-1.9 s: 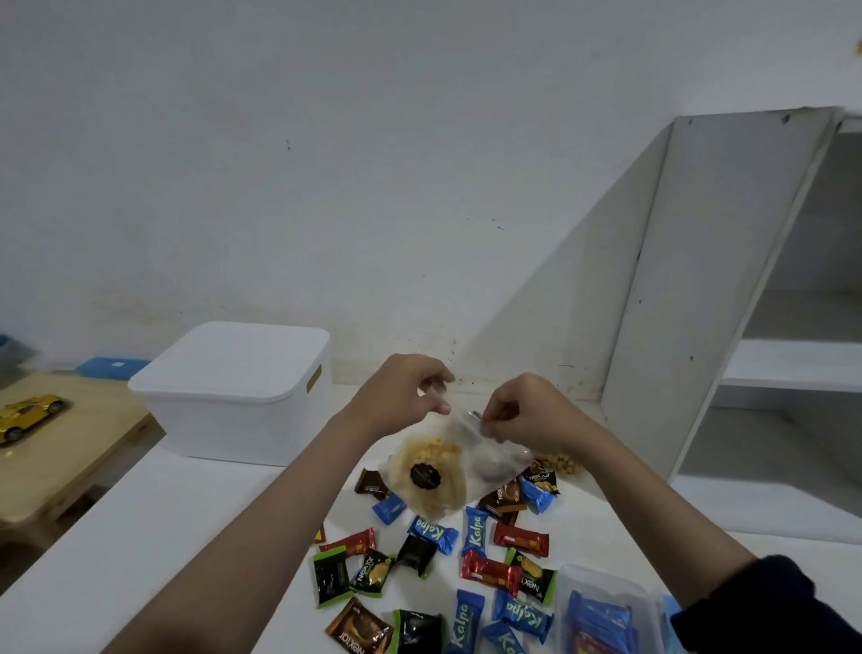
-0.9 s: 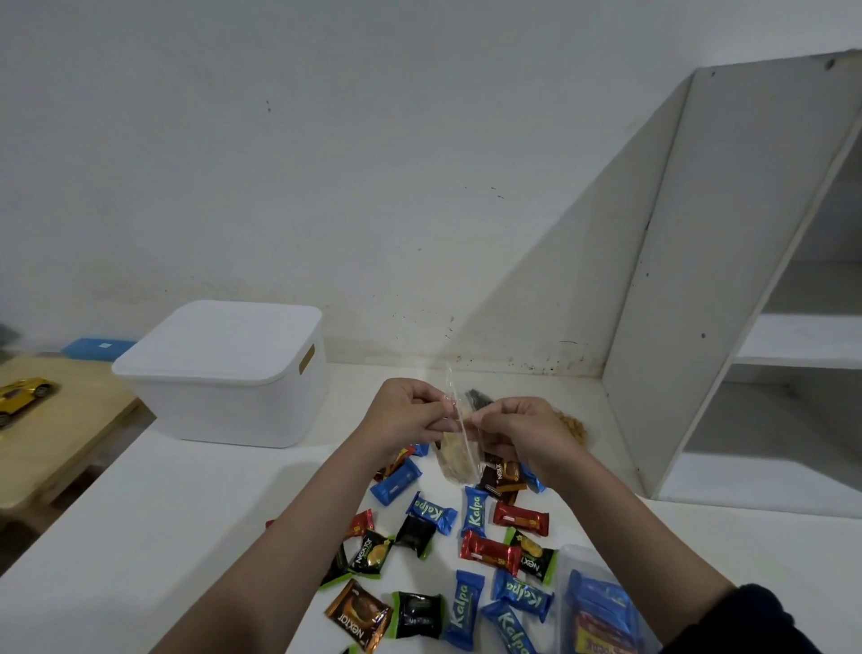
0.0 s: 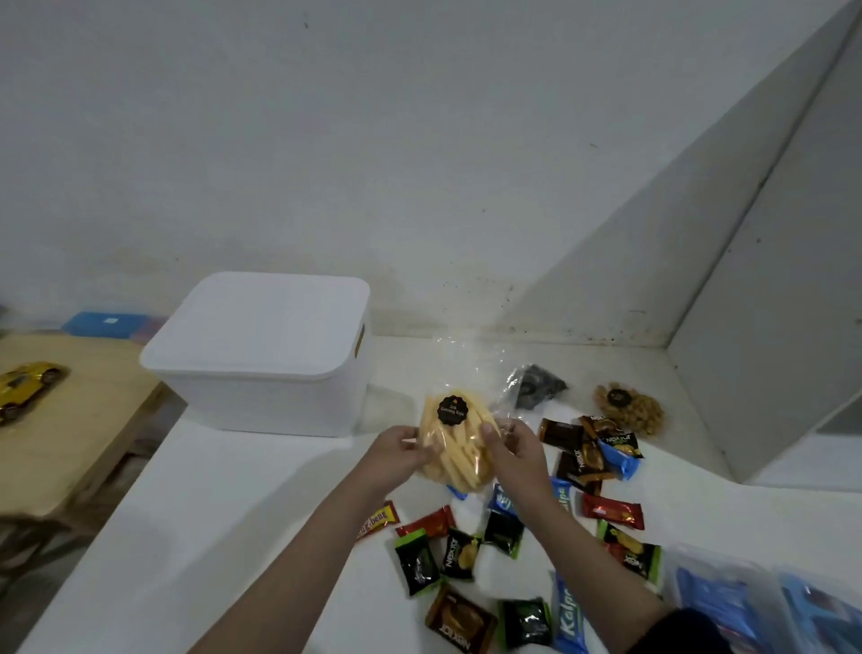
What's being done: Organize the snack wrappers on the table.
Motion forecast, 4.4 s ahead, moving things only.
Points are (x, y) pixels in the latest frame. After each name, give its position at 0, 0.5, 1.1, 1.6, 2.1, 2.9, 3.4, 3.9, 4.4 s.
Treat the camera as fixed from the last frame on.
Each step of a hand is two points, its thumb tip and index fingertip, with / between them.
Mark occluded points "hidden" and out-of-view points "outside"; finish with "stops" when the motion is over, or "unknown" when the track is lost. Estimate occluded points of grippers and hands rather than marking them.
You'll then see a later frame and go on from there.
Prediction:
clear bag of yellow snack sticks: (459, 432) (408, 427) (404, 435) stops
clear bag of dark cookies: (536, 386) (536, 386) (536, 386) (536, 386) (511, 372) (463, 420) (451, 418) (432, 423) (442, 439)
left hand: (446, 446)/(425, 436) (396, 428)/(385, 435) (471, 401)/(457, 385) (495, 384)/(484, 369) (526, 331)/(536, 253) (434, 335)/(435, 315) (439, 338)/(437, 336) (441, 346)/(442, 352) (443, 362)/(444, 369)
right hand: (486, 423)/(486, 425) (420, 427)/(425, 427) (524, 421)/(532, 408) (535, 420)/(532, 411) (552, 338)/(552, 309) (497, 338)/(495, 337) (501, 340)/(514, 319) (454, 356)/(454, 359) (454, 370)/(452, 378)

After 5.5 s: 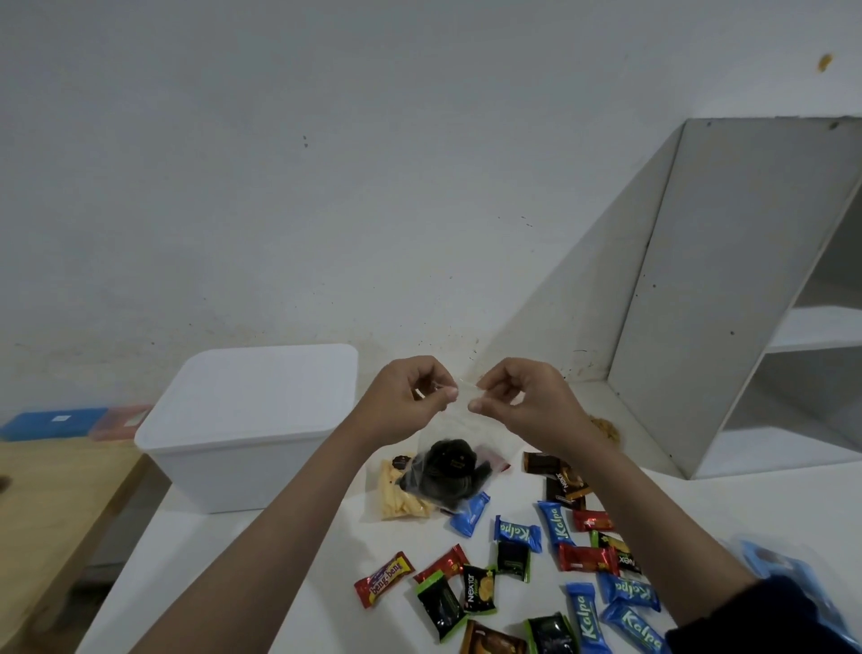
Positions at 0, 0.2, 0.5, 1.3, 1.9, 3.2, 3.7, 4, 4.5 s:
clear bag of dark cookies: (448, 467) (451, 452) (464, 466) (459, 467) (472, 467) (458, 484) (461, 500) (472, 496) (459, 490)
left hand: (452, 390)/(452, 392) (442, 381)/(444, 390) (458, 378)/(456, 384) (469, 385)/(463, 385) (466, 394)/(463, 395) (437, 407)/(446, 390) (461, 426)/(444, 403) (475, 442)/(468, 457) (460, 465)/(461, 450)
right hand: (469, 404)/(480, 392) (479, 398)/(485, 401) (485, 387)/(489, 390) (479, 388)/(473, 389) (480, 407)/(491, 386) (485, 425)/(492, 399) (468, 456)/(473, 456) (465, 475)/(480, 472) (470, 464)/(468, 469)

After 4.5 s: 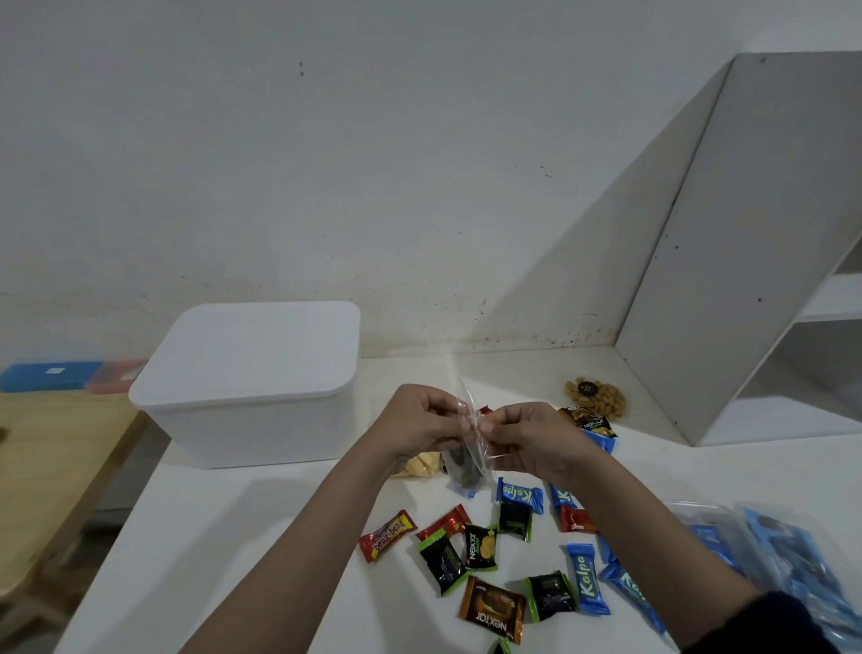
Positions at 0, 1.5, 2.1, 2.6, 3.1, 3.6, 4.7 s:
clear bag of golden-brown snack bites: (595, 396) (595, 396) (595, 396) (584, 397) (611, 373) (583, 376) (521, 397)
left hand: (468, 431)/(469, 416) (467, 460)/(457, 457) (588, 399)/(561, 394) (574, 389)/(556, 393) (590, 335)/(598, 336) (557, 308)/(569, 309) (495, 313)/(503, 325)
right hand: (479, 430)/(477, 435) (486, 440)/(486, 427) (613, 394)/(608, 389) (597, 389)/(596, 377) (619, 374)/(623, 361) (623, 326)/(622, 330) (570, 323)/(562, 320)

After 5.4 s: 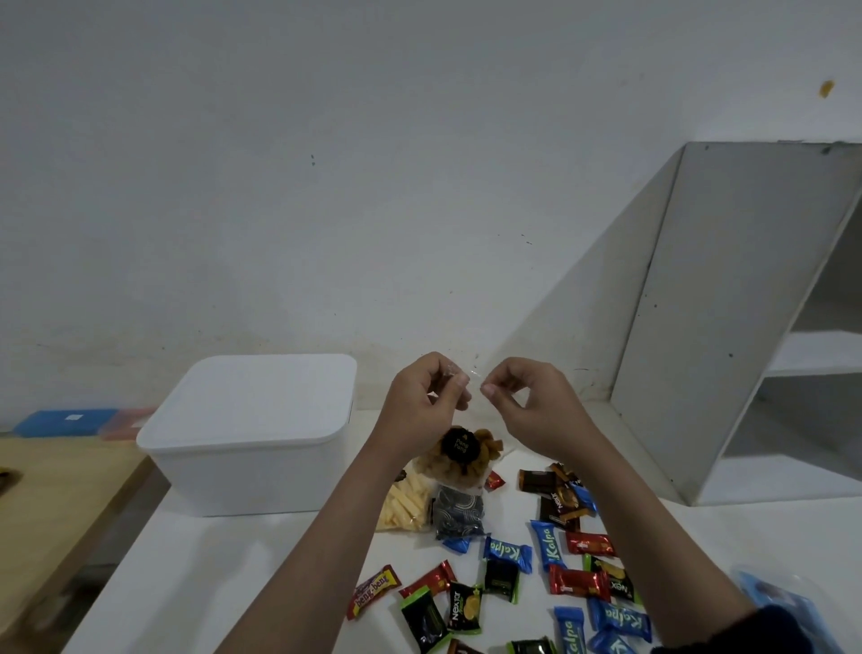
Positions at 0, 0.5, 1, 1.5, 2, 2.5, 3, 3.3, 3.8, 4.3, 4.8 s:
clear bag of golden-brown snack bites: (459, 450) (460, 451) (451, 456) (445, 453) (449, 461) (443, 456) (446, 464) (448, 467) (440, 484) (453, 499) (455, 497)
left hand: (462, 374)/(463, 385) (465, 382)/(463, 383) (455, 393)/(454, 396) (443, 389)/(443, 394) (450, 391)/(448, 398) (452, 394)/(447, 396) (424, 388)/(439, 389) (426, 385)/(438, 400) (447, 408)/(443, 421) (456, 437)/(458, 453) (448, 463)/(457, 463)
right hand: (483, 385)/(480, 389) (477, 386)/(475, 390) (470, 395)/(468, 400) (459, 394)/(463, 391) (470, 402)/(481, 385) (473, 400)/(500, 382) (493, 410)/(496, 387) (489, 413)/(520, 407) (460, 431)/(465, 439) (459, 456)/(451, 463) (463, 461)/(457, 469)

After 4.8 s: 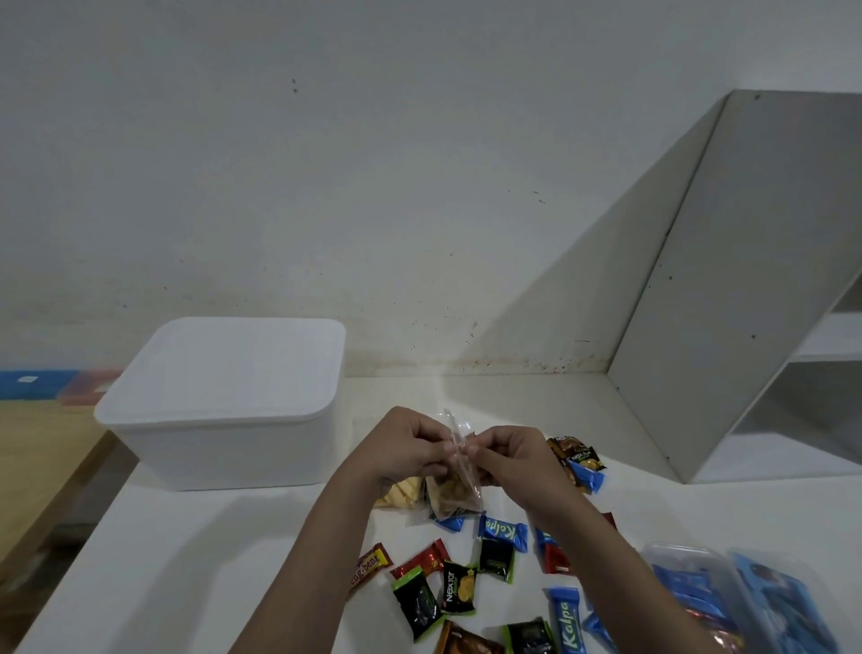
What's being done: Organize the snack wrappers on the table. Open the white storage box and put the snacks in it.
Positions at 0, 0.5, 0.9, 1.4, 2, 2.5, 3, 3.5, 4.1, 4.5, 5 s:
clear bag of golden-brown snack bites: (454, 481) (458, 467) (482, 464) (504, 477) (530, 478) stops
white storage box lid: (226, 369) (226, 369) (226, 369) (226, 369) (226, 369) (226, 369) (226, 369) (241, 369) (230, 331) (202, 459) (171, 624)
left hand: (450, 451)/(460, 450) (465, 423)/(453, 402) (458, 417)/(453, 404) (504, 479)/(495, 465) (538, 472)/(523, 462) (454, 474)/(451, 464) (177, 453)/(157, 448) (130, 399)/(113, 413) (130, 421)/(103, 408) (48, 567)/(31, 552) outside
right hand: (468, 449)/(460, 457) (477, 513)/(486, 448) (475, 489)/(490, 457) (529, 468)/(535, 452) (552, 478)/(549, 452) (484, 470)/(481, 450) (320, 417)/(333, 410) (321, 406)/(326, 416) (314, 370)/(322, 352) (291, 515)/(311, 467) outside/(277, 653)

